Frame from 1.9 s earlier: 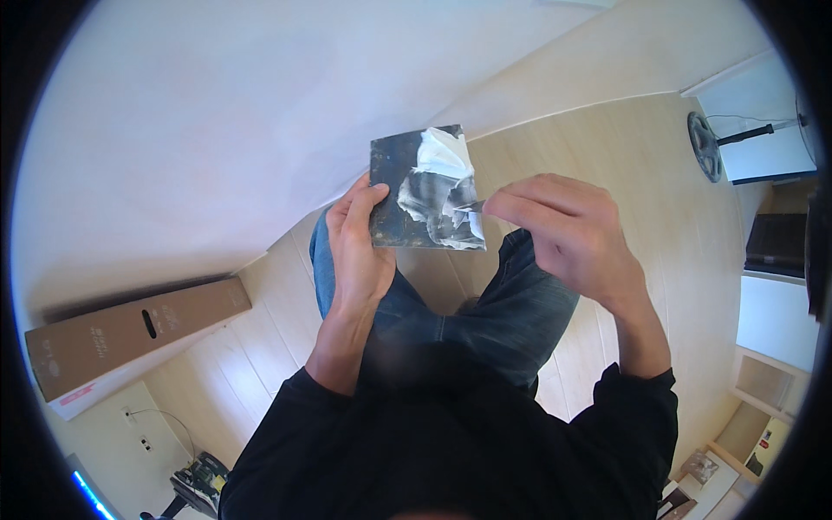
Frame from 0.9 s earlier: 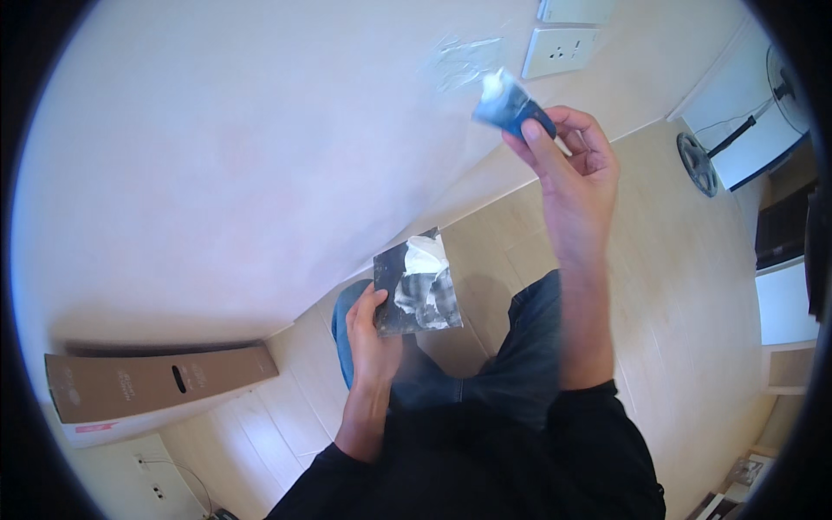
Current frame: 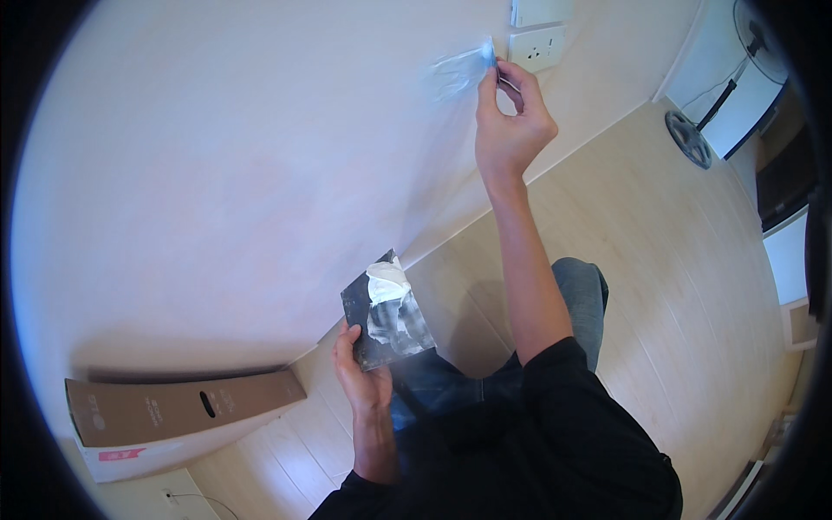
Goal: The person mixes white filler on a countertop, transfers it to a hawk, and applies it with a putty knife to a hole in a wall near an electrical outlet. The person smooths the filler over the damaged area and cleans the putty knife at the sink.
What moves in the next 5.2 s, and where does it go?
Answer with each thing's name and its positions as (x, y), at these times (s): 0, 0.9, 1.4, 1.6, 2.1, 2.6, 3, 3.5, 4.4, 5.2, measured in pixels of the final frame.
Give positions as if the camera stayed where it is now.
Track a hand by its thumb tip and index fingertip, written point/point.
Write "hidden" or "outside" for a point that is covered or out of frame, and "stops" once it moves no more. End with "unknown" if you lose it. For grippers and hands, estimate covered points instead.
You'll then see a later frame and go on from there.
wide dark metal filler plate (hawk): (386, 312) (381, 315) (376, 321) (374, 323) (373, 326) (369, 330) (349, 316) (551, 303) (577, 385) (629, 442)
small putty knife: (493, 61) (438, 89) (471, 111) (460, 73) (428, 143) (445, 141) (432, 192) (689, 348) (682, 427) (688, 481)
left hand: (353, 328)/(360, 307) (345, 339)/(351, 319) (340, 343)/(346, 323) (339, 343)/(345, 324) (337, 346)/(343, 323) (333, 350)/(338, 328) (324, 331)/(330, 313) (521, 307)/(522, 286) (567, 369)/(580, 368) (625, 425)/(635, 414)
right hand: (490, 73)/(498, 64) (419, 109)/(433, 91) (476, 130)/(483, 119) (481, 96)/(477, 84) (456, 163)/(444, 157) (448, 153)/(455, 143) (451, 200)/(453, 190) (690, 367)/(693, 357) (684, 437)/(686, 430) (681, 487)/(684, 481)

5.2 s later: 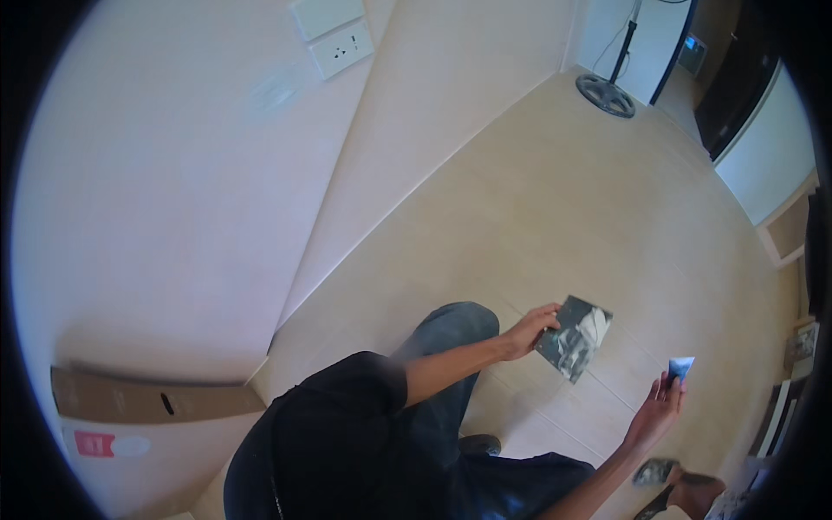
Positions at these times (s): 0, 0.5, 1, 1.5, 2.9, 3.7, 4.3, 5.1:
wide dark metal filler plate (hawk): (575, 338) (556, 317) (550, 319) (528, 332) (510, 325) (522, 341) (520, 349) (535, 148)
small putty knife: (679, 373) (617, 346) (568, 340) (540, 341) (476, 377) (517, 342) (533, 358) (479, 328)
left hand: (558, 318)/(569, 307) (542, 339)/(544, 328) (549, 347)/(547, 334) (552, 354)/(535, 341) (481, 389)/(462, 377) (515, 346)/(502, 334) (517, 365)/(540, 351) (471, 338)/(468, 334)
right hand: (672, 382)/(674, 375) (621, 357)/(621, 346) (578, 354)/(579, 347) (558, 346)/(553, 337) (537, 330)/(526, 319) (538, 350)/(526, 340) (540, 350)/(526, 336) (537, 167)/(532, 151)

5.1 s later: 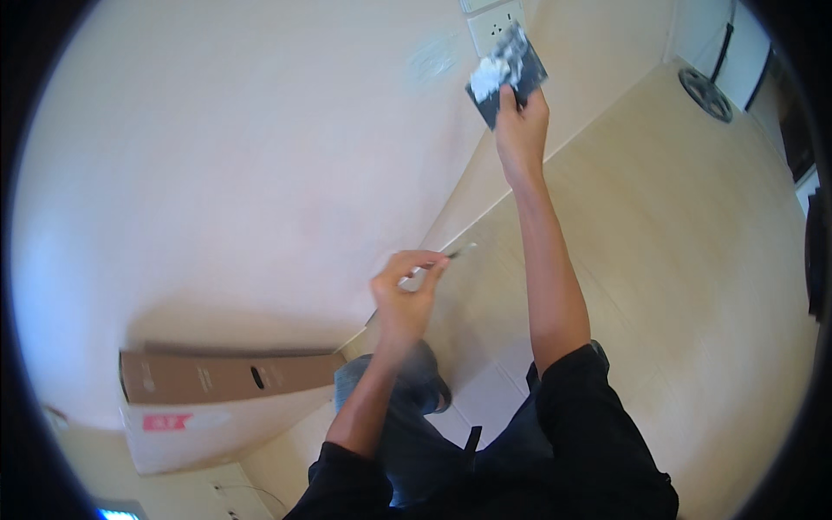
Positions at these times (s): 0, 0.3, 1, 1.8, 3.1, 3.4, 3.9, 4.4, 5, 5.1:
wide dark metal filler plate (hawk): (507, 74) (521, 25) (617, 20) (626, 26) (609, 3) outside outside (625, 37) (620, 20) (618, 15)
small putty knife: (451, 255) (496, 288) (561, 231) (513, 160) (520, 116) (504, 111) (506, 110) (511, 99) (504, 105) (503, 105)
left hand: (441, 265)/(439, 259) (499, 288)/(496, 285) (564, 235)/(558, 235) (509, 155)/(505, 157) (510, 108)/(508, 110) (502, 107)/(499, 109) (495, 98)/(492, 99) (501, 88)/(497, 90) (491, 93)/(486, 95) (491, 94)/(487, 95)
right hand: (509, 92)/(506, 78) (524, 51)/(530, 26) (612, 35)/(620, 16) (629, 30)/(631, 29) (603, 5)/(611, 9) outside (612, 8)/(614, 5) (625, 39)/(623, 40) (622, 22)/(619, 23) (622, 20)/(621, 19)

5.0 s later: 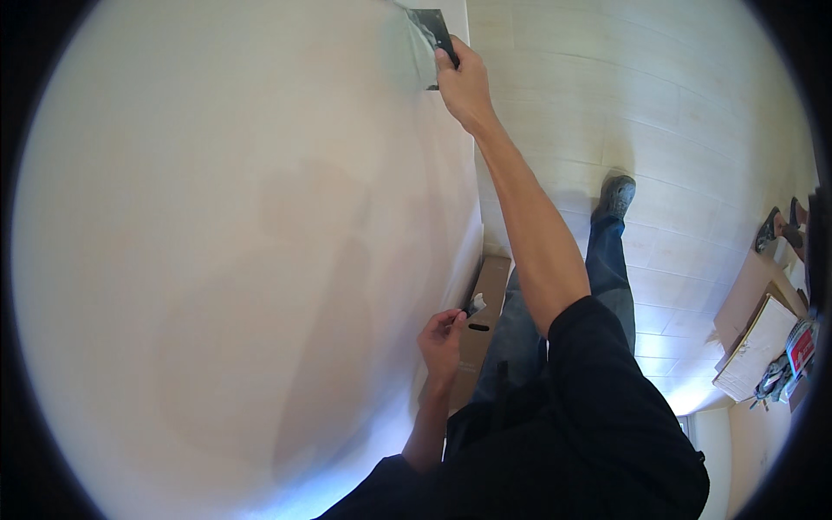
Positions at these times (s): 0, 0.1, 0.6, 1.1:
wide dark metal filler plate (hawk): (430, 47) (425, 48) (426, 117) (454, 67)
right hand: (438, 54)/(432, 48) (438, 57)/(430, 44) (446, 130)/(438, 113) (462, 71)/(454, 64)

